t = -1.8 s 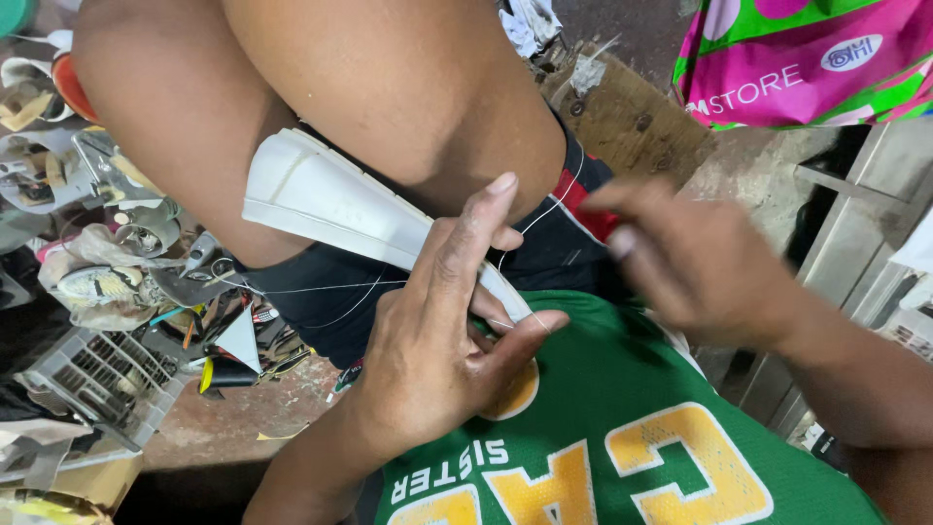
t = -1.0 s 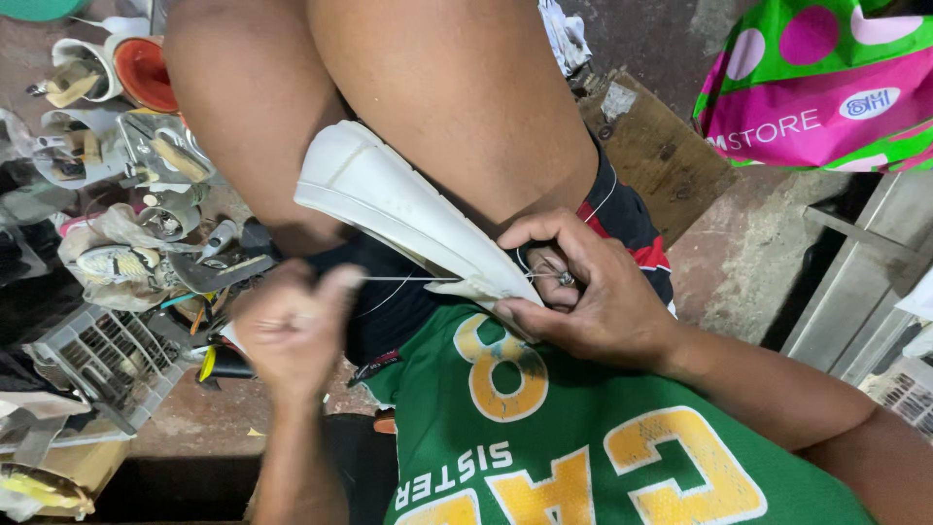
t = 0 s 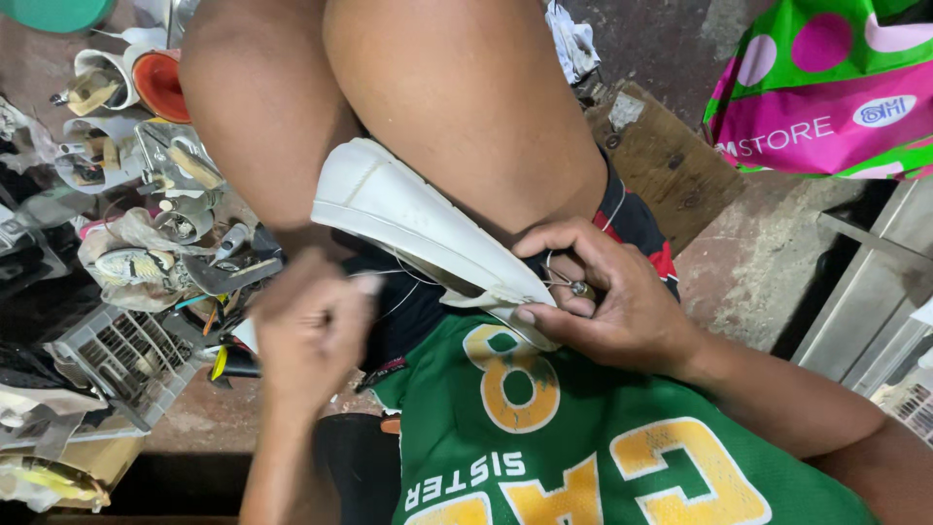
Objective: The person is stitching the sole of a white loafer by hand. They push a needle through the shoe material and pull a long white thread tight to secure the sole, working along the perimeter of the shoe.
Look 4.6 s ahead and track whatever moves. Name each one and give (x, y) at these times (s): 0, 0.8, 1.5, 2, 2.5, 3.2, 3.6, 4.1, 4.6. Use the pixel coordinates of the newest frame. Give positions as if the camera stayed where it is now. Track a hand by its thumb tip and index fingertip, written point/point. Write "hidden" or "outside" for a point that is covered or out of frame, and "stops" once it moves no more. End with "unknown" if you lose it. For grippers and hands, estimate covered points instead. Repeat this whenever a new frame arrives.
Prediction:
white loafer: (429, 229) (443, 228) (426, 231) (441, 226) (425, 242) (431, 233) (437, 246) (439, 244) (418, 247)
stitching awl needle: (576, 287) (592, 279) (585, 288) (591, 287) (626, 277) (687, 260) (573, 271) (567, 292) (562, 312)
long white thread: (394, 271) (432, 275) (423, 274) (353, 258) (573, 293) (586, 261) (622, 170) (628, 187) (629, 201)
left hand: (363, 278)/(333, 315) (429, 295)/(428, 280) (384, 269)/(360, 326) (456, 292)/(451, 259) (470, 289)/(476, 270) (455, 286)/(469, 272) (477, 306)/(494, 288) (491, 310)/(497, 277) (459, 330)/(459, 302)
right hand: (526, 315)/(523, 257) (548, 313)/(540, 248) (531, 318)/(524, 259) (539, 314)/(532, 250) (585, 343)/(556, 234) (612, 276)/(623, 277) (551, 290)/(561, 305) (581, 277)/(578, 299) (575, 319)/(542, 281)

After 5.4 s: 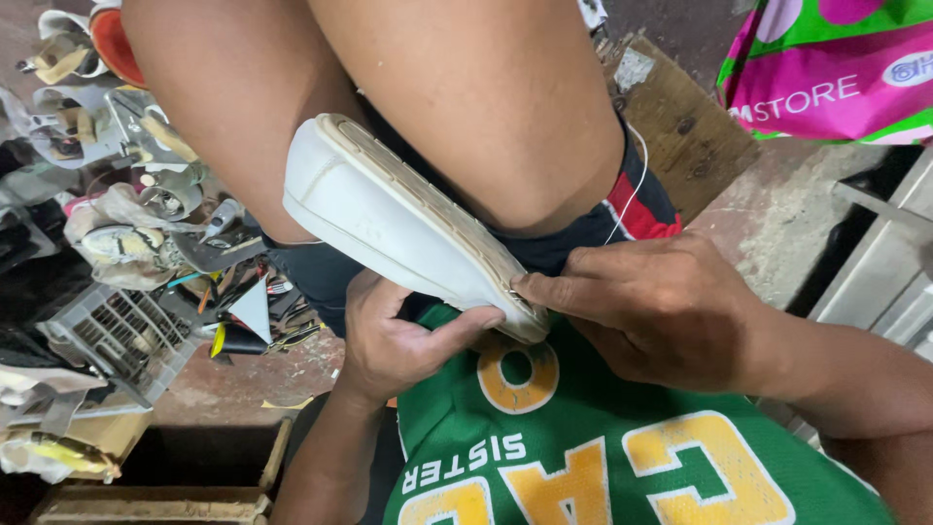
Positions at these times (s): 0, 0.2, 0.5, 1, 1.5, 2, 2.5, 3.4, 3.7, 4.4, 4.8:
white loafer: (411, 227) (416, 218) (426, 210) (430, 214) (444, 213) (414, 221) (408, 219) (428, 219) (423, 213) (414, 201) (395, 222)
stitching awl needle: (515, 289) (521, 285) (531, 280) (549, 271) (568, 268) (537, 284) (517, 277) hidden hidden (596, 292) hidden
long white thread: (636, 182) (636, 182) (636, 182) (385, 279) (422, 301) (308, 292) (641, 179) (547, 254) (585, 227) (717, 177) (533, 318)
left hand: (498, 313)/(473, 274) (515, 301)/(490, 269) (522, 295)/(501, 267) (322, 260)/(330, 276) (430, 299)/(408, 287) (443, 276)/(454, 267) (458, 283)/(455, 282) (476, 279)/(485, 260) (442, 265)/(425, 250) (507, 302)/(510, 270) (473, 302)/(499, 249)
right hand: (574, 312)/(530, 280) (582, 312)/(535, 270) (568, 309)/(548, 282) (585, 288)/(556, 263) (599, 270)/(568, 259) (585, 296)/(559, 274) (561, 304)/(536, 278) (560, 277)/(627, 268) (626, 221)/(675, 217) (554, 294)/(543, 252) (610, 315)/(613, 326)

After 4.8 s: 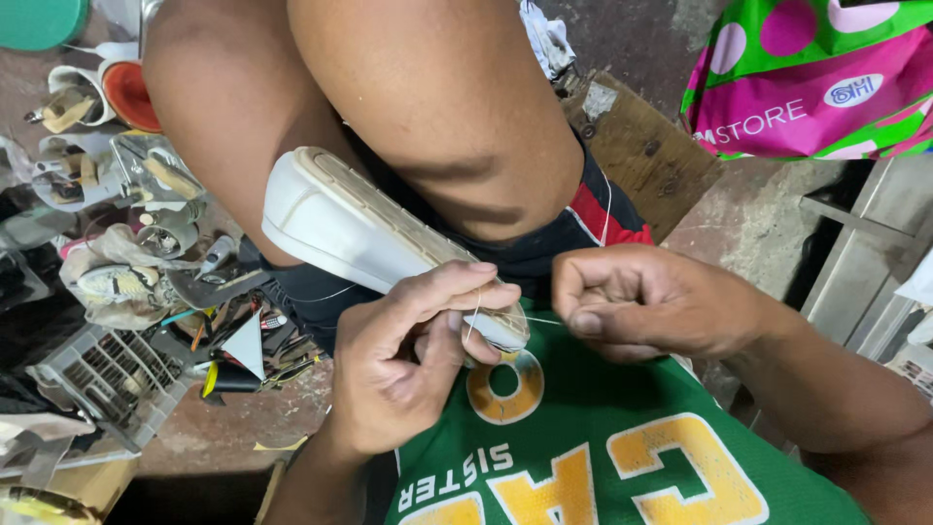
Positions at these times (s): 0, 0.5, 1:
long white thread: (503, 315) (496, 342) (529, 237)
left hand: (456, 312)/(476, 261) (522, 360)/(489, 243) (523, 345)/(468, 218)
right hand: (583, 318)/(588, 330) (511, 292)/(512, 271) (605, 252)/(579, 203)

